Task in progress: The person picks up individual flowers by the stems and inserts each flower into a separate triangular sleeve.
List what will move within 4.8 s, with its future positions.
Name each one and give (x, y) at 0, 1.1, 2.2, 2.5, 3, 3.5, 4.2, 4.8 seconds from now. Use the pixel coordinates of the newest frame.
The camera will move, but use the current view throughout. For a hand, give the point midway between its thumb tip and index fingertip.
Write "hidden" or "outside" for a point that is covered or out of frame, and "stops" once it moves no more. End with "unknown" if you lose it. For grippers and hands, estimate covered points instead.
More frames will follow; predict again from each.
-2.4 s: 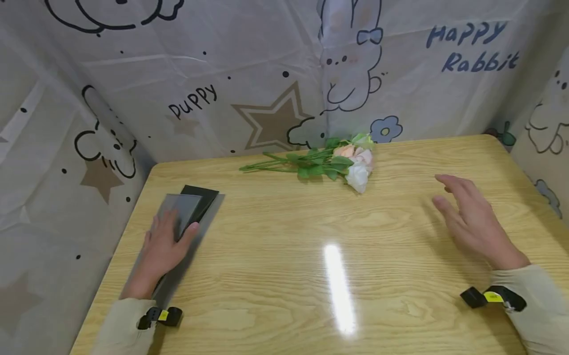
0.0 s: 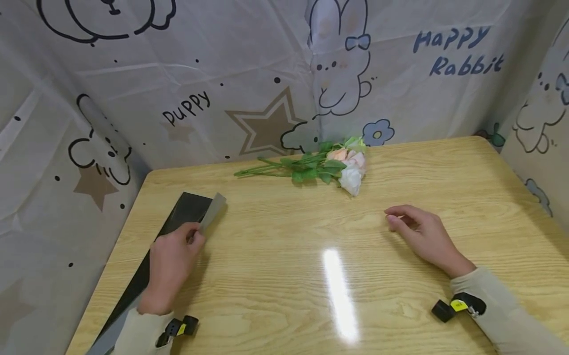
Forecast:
gray translucent triangular sleeve: (178, 251) (229, 272) (282, 253) (281, 252) stops
left hand: (196, 227) (278, 231) (331, 246) (341, 222) (348, 214) stops
right hand: (378, 214) (330, 217) (343, 215) (344, 211) (345, 211) (344, 217) stops

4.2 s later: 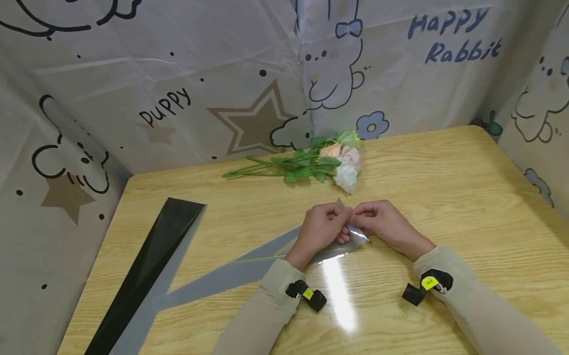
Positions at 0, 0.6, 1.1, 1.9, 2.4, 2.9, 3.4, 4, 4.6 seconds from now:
gray translucent triangular sleeve: (277, 254) (277, 254) (276, 256) (276, 259) (277, 257) (280, 255) (283, 251) (283, 238) (283, 241)

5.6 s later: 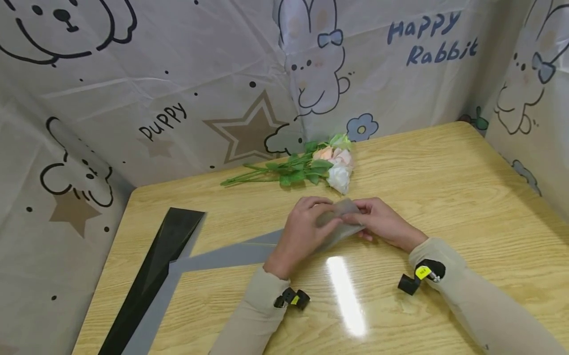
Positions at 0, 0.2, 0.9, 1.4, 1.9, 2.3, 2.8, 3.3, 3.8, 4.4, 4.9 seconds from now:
right hand: (334, 217) (334, 217) (337, 207) (341, 174) (311, 150) (303, 147) (305, 150) (306, 150) (311, 151) stops

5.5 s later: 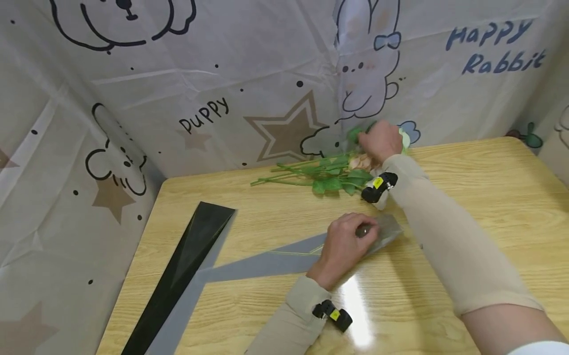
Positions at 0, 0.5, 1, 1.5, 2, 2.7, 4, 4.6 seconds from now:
pale green rose with stem: (360, 147) (377, 147) (383, 142) (393, 140) (407, 132) (434, 137) (513, 150) (530, 151)
right hand: (358, 142) (374, 139) (377, 140) (390, 135) (405, 124) (437, 121) (523, 131) (542, 129)

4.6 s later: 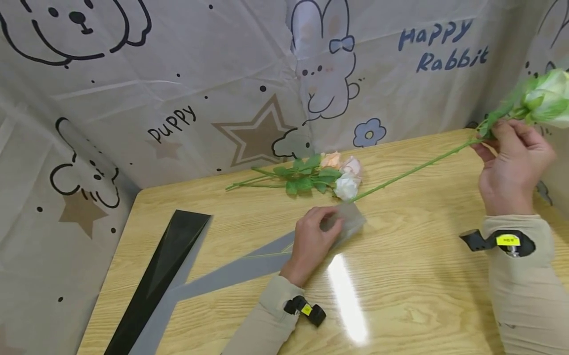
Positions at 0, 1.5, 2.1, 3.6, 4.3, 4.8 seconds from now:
pale green rose with stem: (472, 142) (409, 163) (394, 171) (344, 201) (335, 203) (342, 198)
left hand: (333, 213) (334, 209) (333, 208) (330, 202) (327, 199) (324, 196)
right hand: (482, 121) (414, 144) (398, 152) (345, 182) (337, 194) (346, 185)

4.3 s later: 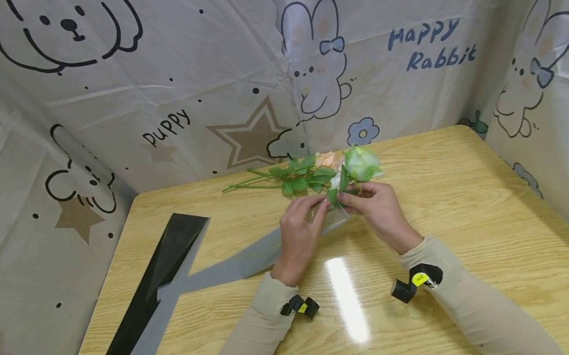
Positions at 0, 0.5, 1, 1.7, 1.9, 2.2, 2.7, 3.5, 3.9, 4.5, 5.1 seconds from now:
gray translucent triangular sleeve: (265, 252) (266, 251) (266, 251) (266, 250) (265, 249) (265, 247) (258, 246) (253, 246) (254, 245) (257, 244) (259, 244)
pale green rose with stem: (330, 202) (336, 197) (332, 201) (324, 208) (322, 209) (323, 209) (320, 207) (315, 205) (314, 206) (312, 208) (309, 212)
left hand: (321, 198) (318, 196) (320, 197) (322, 198) (322, 198) (321, 197) (309, 192) (303, 189) (307, 190) (315, 195) (318, 195)
right hand: (331, 193) (339, 184) (335, 190) (331, 202) (331, 207) (331, 209) (340, 196) (354, 166) (350, 165) (350, 163) (344, 170)

